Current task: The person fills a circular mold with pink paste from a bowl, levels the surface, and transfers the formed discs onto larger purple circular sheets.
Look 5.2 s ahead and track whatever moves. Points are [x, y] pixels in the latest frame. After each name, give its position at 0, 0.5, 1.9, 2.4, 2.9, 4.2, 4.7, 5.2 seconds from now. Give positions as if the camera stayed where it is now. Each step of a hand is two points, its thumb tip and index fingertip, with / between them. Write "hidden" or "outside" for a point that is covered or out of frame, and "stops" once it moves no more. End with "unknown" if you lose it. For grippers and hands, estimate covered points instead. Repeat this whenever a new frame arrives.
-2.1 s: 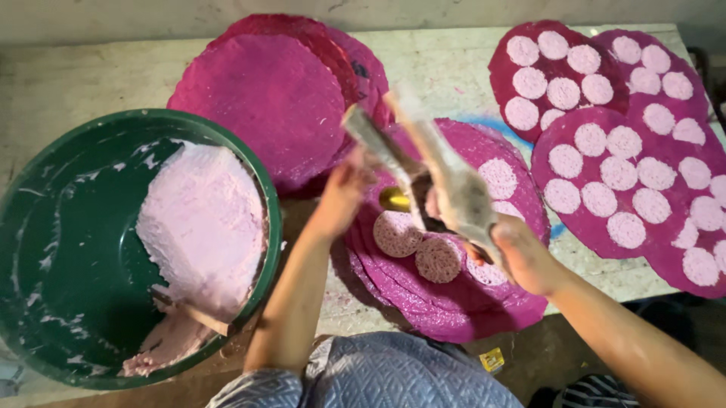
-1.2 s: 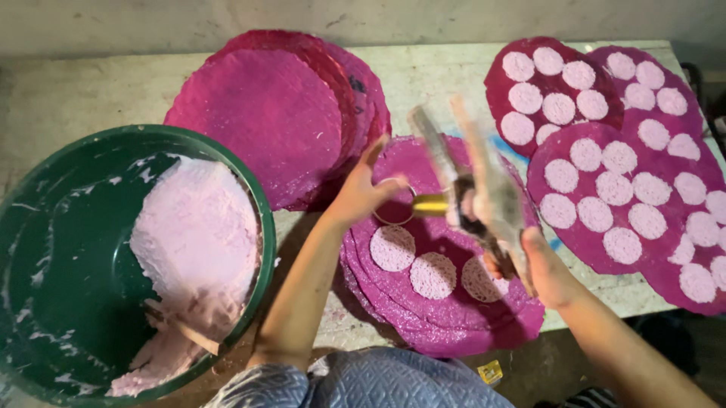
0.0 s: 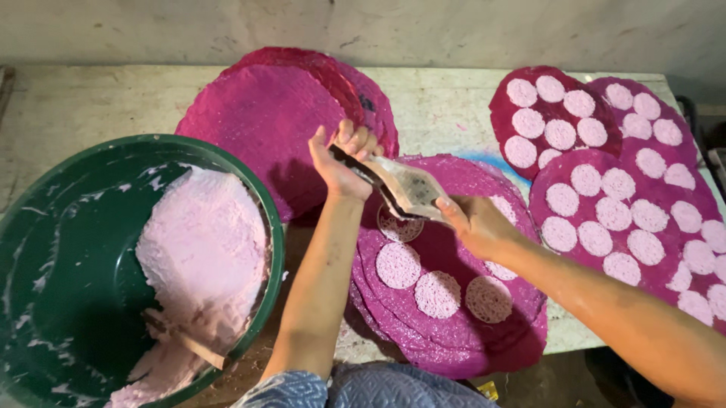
wooden hand press with brass nozzle: [405, 190] [417, 187] [644, 308] outside outside outside outside [17, 285]
thin ring mold: [399, 221] [399, 221] [470, 247] [454, 249] stops
wooden spatula: [188, 342] [188, 342] [188, 342] [188, 342] [188, 342] [140, 257] [167, 334] [94, 274]
left hand: [322, 130]/[342, 145] [339, 130]/[355, 143] [487, 275]/[472, 204] outside/[439, 387] outside/[135, 404] outside outside [44, 301]/[37, 247]
right hand: [442, 201]/[439, 211] [456, 193]/[468, 223] [661, 376]/[603, 341] outside/[493, 398] outside [143, 277]/[149, 270] [165, 342]/[143, 341] [73, 299]/[68, 273]

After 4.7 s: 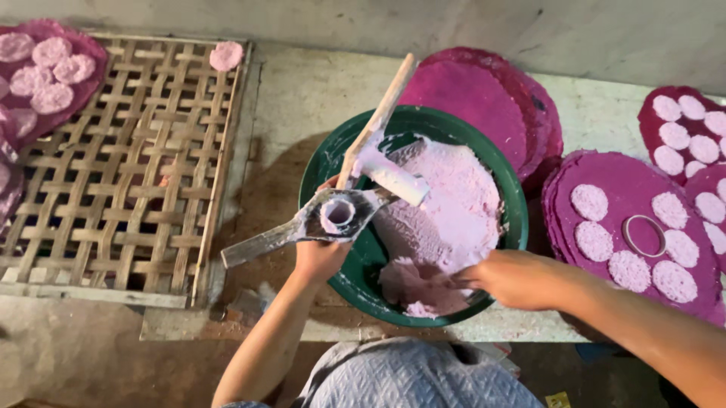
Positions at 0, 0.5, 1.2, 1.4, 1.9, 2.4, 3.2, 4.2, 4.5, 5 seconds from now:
wooden hand press with brass nozzle: [343, 204] [374, 218] [391, 209] [387, 220] [385, 209] [368, 201] [380, 202] [370, 138] [365, 135] [538, 247]
wooden spatula: [445, 280] [471, 216] [446, 223] [435, 248] [433, 208] [440, 212] [427, 215] [421, 212] [434, 206] [458, 240]
left hand: [361, 218]/[346, 179] [393, 234]/[397, 191] [406, 237]/[405, 214] [403, 240]/[400, 212] [410, 237]/[408, 220] [392, 214]/[382, 171] [392, 214]/[384, 170] [382, 159]/[351, 104] [378, 155]/[342, 100] [464, 273]/[483, 264]
right hand: [485, 280]/[450, 280] [513, 227]/[496, 209] [498, 246]/[474, 225] [490, 259]/[469, 235] [485, 226]/[467, 198] [480, 238]/[462, 214] [467, 237]/[445, 208] [431, 233]/[423, 213] [452, 231]/[446, 209] [666, 249]/[651, 169]

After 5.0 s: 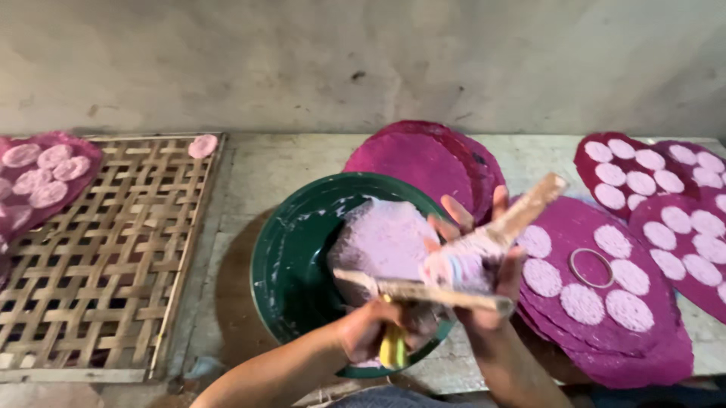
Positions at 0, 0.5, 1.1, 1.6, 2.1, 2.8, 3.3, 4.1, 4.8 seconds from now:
wooden hand press with brass nozzle: [445, 278] [574, 355] [721, 273] [645, 252] [608, 250] [597, 241] [606, 235] [693, 238] [709, 246]
thin ring mold: [591, 267] [591, 267] [591, 267] [591, 267] [591, 267] [591, 267] [591, 267] [597, 270] [585, 237]
wooden spatula: [394, 287] [422, 319] stops
left hand: [398, 315]/[418, 304] [551, 372]/[559, 349] [673, 221]/[699, 193] [572, 210]/[579, 198] [525, 209]/[537, 205] [529, 195]/[538, 195] [533, 193]/[549, 192] [604, 299]/[580, 238] [593, 242]/[562, 198]
right hand: [519, 259]/[501, 195] [642, 386]/[692, 350] outside/[709, 325] [694, 259]/[677, 297] [655, 253]/[665, 298] [637, 254]/[645, 287] [651, 246]/[660, 284] outside/[681, 276] outside/[695, 286]

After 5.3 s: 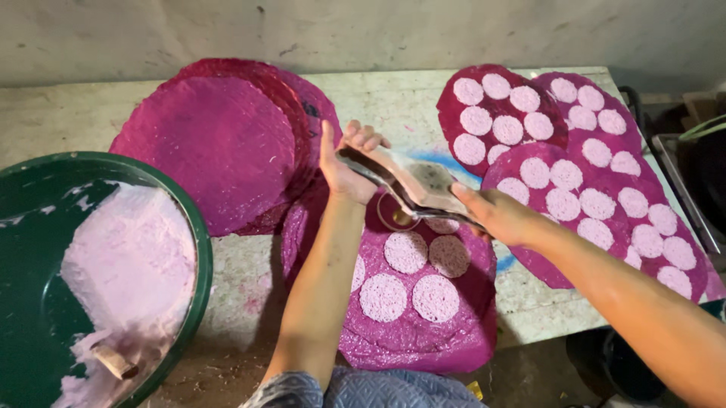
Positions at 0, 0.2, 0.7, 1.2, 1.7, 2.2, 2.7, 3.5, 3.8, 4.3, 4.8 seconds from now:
wooden hand press with brass nozzle: [417, 187] [401, 186] [409, 175] [415, 179] [426, 176] [471, 163] [525, 219] [549, 245] [547, 243] [556, 250] [506, 239]
thin ring mold: [398, 211] [398, 211] [398, 211] [398, 211] [398, 211] [406, 213] [404, 214] [408, 212] [404, 210] [367, 179] [362, 183]
left hand: [321, 122]/[349, 136] [303, 130]/[329, 143] [321, 122]/[343, 135] [330, 127]/[349, 138] [348, 119]/[371, 128] [403, 207]/[411, 189] [403, 231]/[421, 208] [413, 231]/[412, 193] [421, 230]/[398, 179] [380, 189]/[358, 153] [390, 236]/[391, 186]
right hand: [457, 190]/[469, 229] [435, 191]/[455, 228] [443, 180]/[452, 200] [447, 178]/[457, 206] [463, 176]/[470, 206] [503, 184]/[489, 216] [545, 257]/[503, 268] [564, 284]/[516, 288] [561, 284]/[513, 288] [569, 294]/[521, 292] [515, 296]/[485, 295]

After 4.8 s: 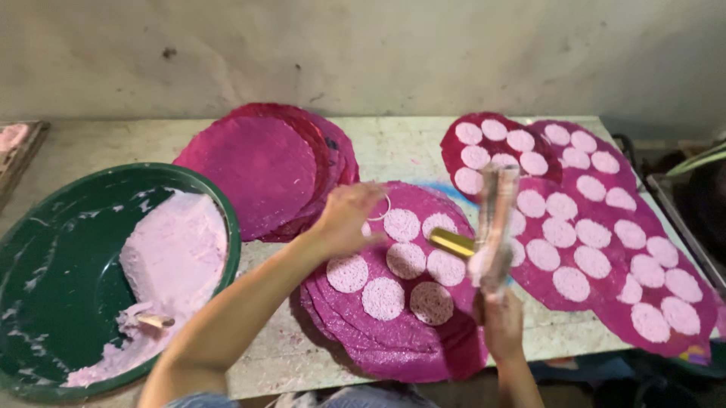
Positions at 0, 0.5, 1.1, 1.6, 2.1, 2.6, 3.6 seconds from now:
wooden hand press with brass nozzle: [490, 244] [258, 398] [38, 358] outside outside outside [14, 241]
wooden spatula: [153, 321] [153, 321] [153, 321] [148, 309] [47, 255] [97, 247] [132, 264]
left hand: [384, 235]/[386, 193] [261, 399]/[301, 364] outside/[22, 350] outside outside outside [19, 244]/outside
right hand: [497, 293]/[475, 299] outside/[309, 359] [114, 339]/[119, 317] [134, 316]/[135, 295] [16, 300]/[15, 269] [76, 300]/[67, 271] [98, 277]/[109, 278]

